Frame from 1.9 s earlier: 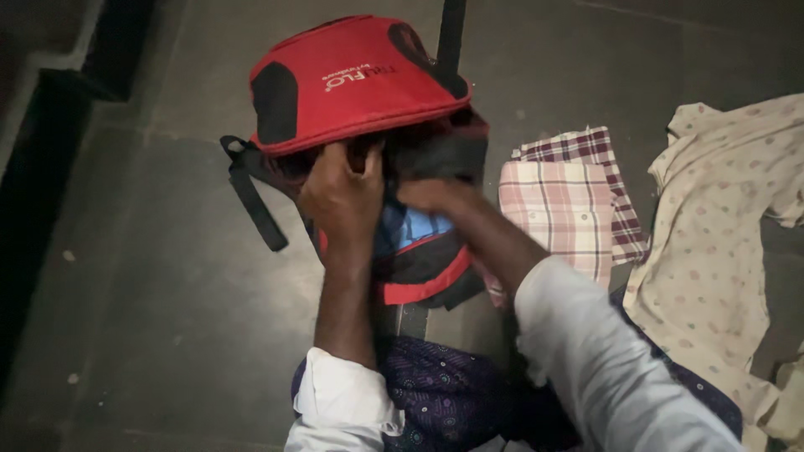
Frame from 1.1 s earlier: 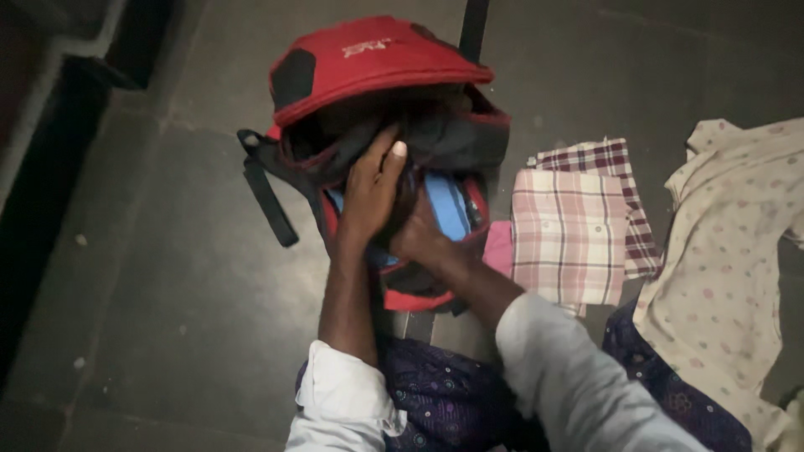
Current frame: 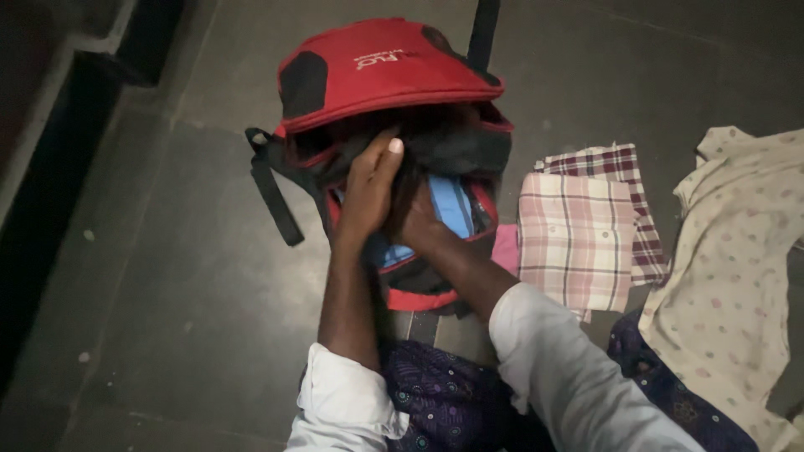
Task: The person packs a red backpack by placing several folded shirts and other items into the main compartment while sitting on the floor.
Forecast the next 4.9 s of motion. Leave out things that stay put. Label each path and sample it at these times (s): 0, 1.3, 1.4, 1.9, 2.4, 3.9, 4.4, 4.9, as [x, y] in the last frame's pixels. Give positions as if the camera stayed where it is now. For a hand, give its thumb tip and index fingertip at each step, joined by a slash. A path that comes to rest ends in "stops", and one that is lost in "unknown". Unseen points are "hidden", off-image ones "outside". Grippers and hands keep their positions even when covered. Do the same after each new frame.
blue striped folded shirt: [442, 210] [418, 207] [420, 205] [422, 196] [413, 222] [425, 203] [413, 228] [404, 238]
left hand: [395, 143]/[399, 124] [407, 152]/[399, 140] [409, 152]/[398, 142] [401, 149]/[395, 130] [398, 148]/[392, 116] [417, 156]/[407, 122] stops
right hand: [377, 198]/[376, 160] [415, 257]/[414, 257] [408, 254]/[409, 254] [402, 231]/[400, 226] [419, 170]/[422, 149] [373, 173]/[384, 136] [387, 172]/[390, 147] [397, 196]/[400, 166]

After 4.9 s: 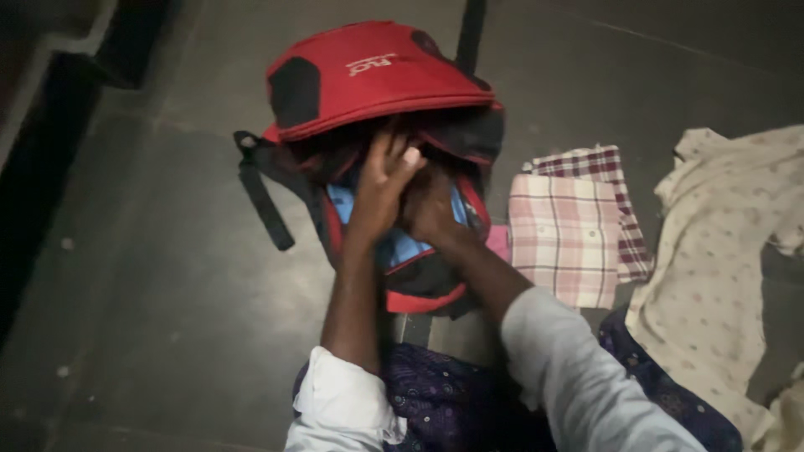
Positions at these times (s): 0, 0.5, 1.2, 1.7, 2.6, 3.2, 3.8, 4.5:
blue striped folded shirt: [400, 239] [407, 215] [424, 199] [423, 198] [427, 194] [394, 220] [416, 219] [389, 248]
left hand: [411, 155]/[398, 121] [411, 154]/[404, 118] [429, 163]/[427, 135] [427, 160]/[433, 144] [413, 154]/[418, 137] [381, 152]/[380, 137] [408, 169]/[402, 158] [445, 198]/[439, 192]
right hand: [392, 197]/[395, 167] [413, 231]/[418, 185] [402, 256]/[414, 237] [402, 254]/[410, 231] [400, 246]/[410, 201] [400, 190]/[410, 165] [433, 243]/[437, 211] [492, 256]/[525, 219]

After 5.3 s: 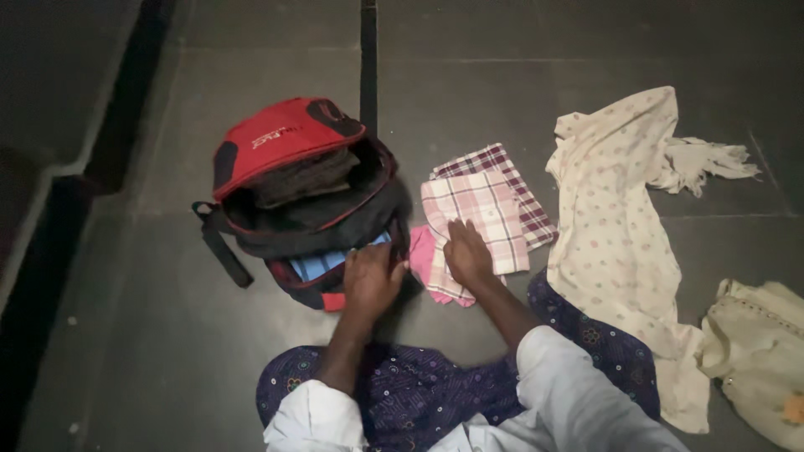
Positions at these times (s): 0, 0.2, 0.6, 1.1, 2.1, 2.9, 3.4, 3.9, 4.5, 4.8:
pink and white plaid shirt: [476, 226] [472, 225] [463, 223] [463, 226] [457, 253] [463, 251] [468, 260] [466, 248] [483, 249] [485, 239]
left hand: [406, 262]/[390, 249] [418, 269]/[408, 250] [433, 268]/[425, 264] [435, 255]/[421, 255] [432, 258]/[417, 250] [451, 267]/[427, 255] [453, 261]/[450, 259] [457, 259]/[462, 260] [443, 274]/[438, 270] [459, 272]/[447, 252]
right hand: [448, 245]/[452, 223] [446, 246]/[449, 226] [491, 264]/[498, 246] [495, 258]/[500, 244] [484, 269]/[493, 239] [487, 267]/[498, 234] [499, 253]/[510, 235] [473, 286]/[475, 242] [516, 257]/[511, 240] [523, 251]/[518, 234]

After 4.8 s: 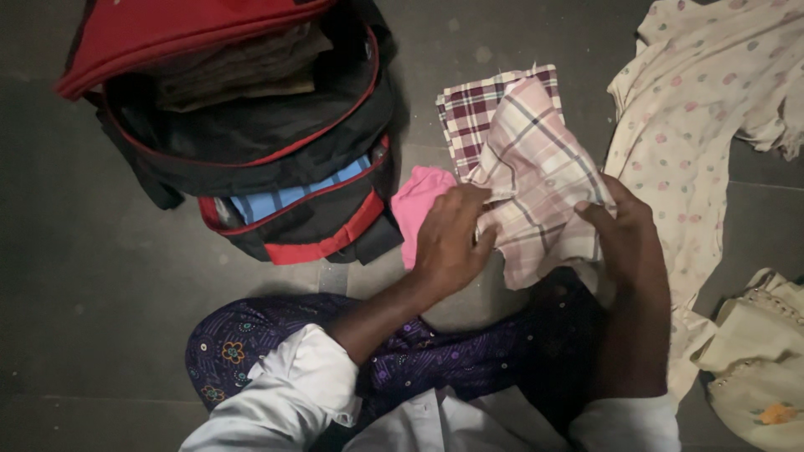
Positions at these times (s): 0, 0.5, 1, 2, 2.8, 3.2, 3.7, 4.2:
pink and white plaid shirt: [538, 186] [542, 186] [538, 190] [482, 196] [533, 217] [523, 197] [494, 196] [482, 192]
left hand: [487, 225]/[479, 195] [505, 236]/[507, 206] [498, 222]/[496, 209] [439, 188]/[467, 186] [501, 246]/[521, 207] [478, 204]/[494, 188] [451, 200]/[445, 177] [449, 188]/[428, 174]
right hand: [581, 209]/[580, 178] [583, 208]/[582, 178] [575, 209]/[576, 176] [513, 208]/[524, 182] [568, 194]/[536, 175] [578, 221]/[556, 198] [529, 206]/[542, 165] [529, 205]/[553, 179]

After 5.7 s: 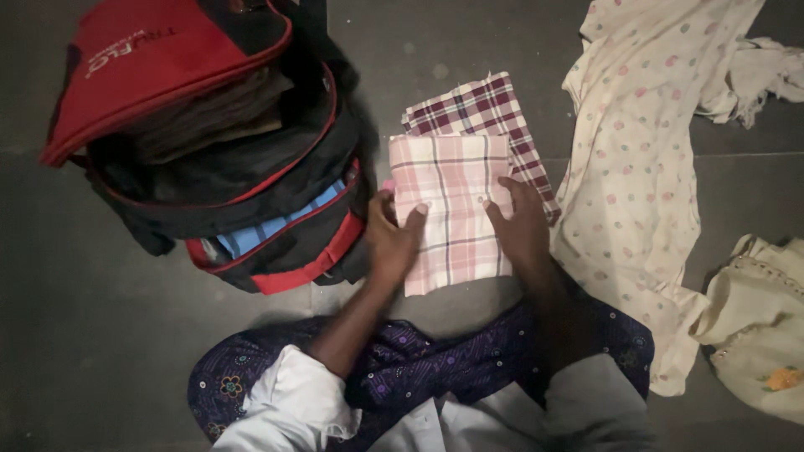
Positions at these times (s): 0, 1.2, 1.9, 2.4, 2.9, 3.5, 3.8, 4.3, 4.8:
pink and white plaid shirt: [452, 211] [490, 207] [512, 233] [450, 208] [456, 208] [442, 203] [437, 201] [438, 200] [444, 209]
left hand: [421, 207]/[391, 188] [487, 251]/[469, 205] [504, 284]/[509, 226] [410, 202]/[406, 177] [436, 237]/[407, 182] [423, 223]/[386, 173] [454, 243]/[458, 204] [440, 231]/[432, 192] [411, 203]/[389, 187]
right hand: [487, 204]/[505, 179] [497, 202]/[509, 185] [475, 215]/[432, 220] [496, 216]/[484, 179] [468, 211]/[499, 176] [466, 205]/[495, 158] [467, 202]/[497, 154] [471, 211]/[460, 192] [476, 209]/[466, 189]

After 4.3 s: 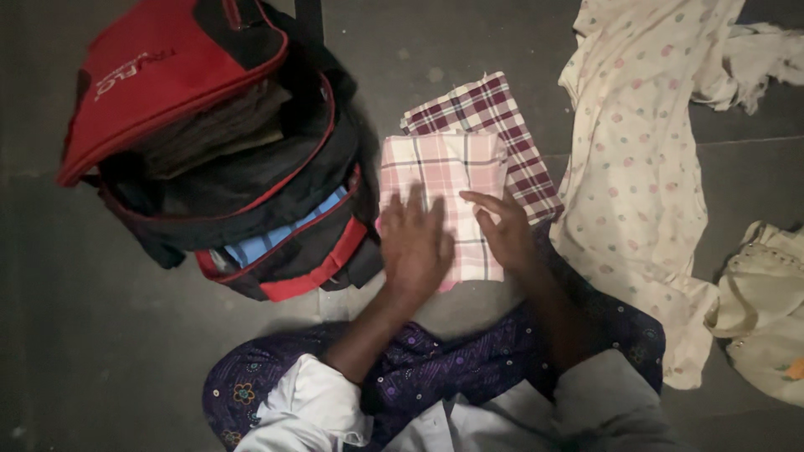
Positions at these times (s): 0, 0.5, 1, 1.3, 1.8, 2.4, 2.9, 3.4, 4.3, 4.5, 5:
red and black backpack: [220, 144] [220, 144] [220, 144] [220, 144] [220, 144] [220, 144] [220, 144] [220, 144] [224, 173] [225, 189] [207, 199]
pink and white plaid shirt: [443, 205] [450, 213] [469, 208] [471, 203] [468, 208] [477, 194] [494, 185] [482, 206] [465, 189] stops
left hand: [447, 235]/[436, 197] [417, 209]/[395, 194] [454, 238]/[431, 188] [456, 244]/[439, 192] [455, 253]/[452, 203] [484, 414]/[494, 388] [422, 409]/[427, 364] [466, 231]/[457, 184] [245, 222]/[233, 193] [246, 217]/[242, 195] [268, 183]/[237, 157]
right hand: [477, 213]/[465, 196] [482, 211]/[472, 192] [477, 205]/[473, 189] [474, 214]/[470, 186] [453, 225]/[465, 194] [468, 204]/[485, 179] [480, 202]/[497, 179] [469, 216]/[479, 191] [451, 206]/[478, 176] stops

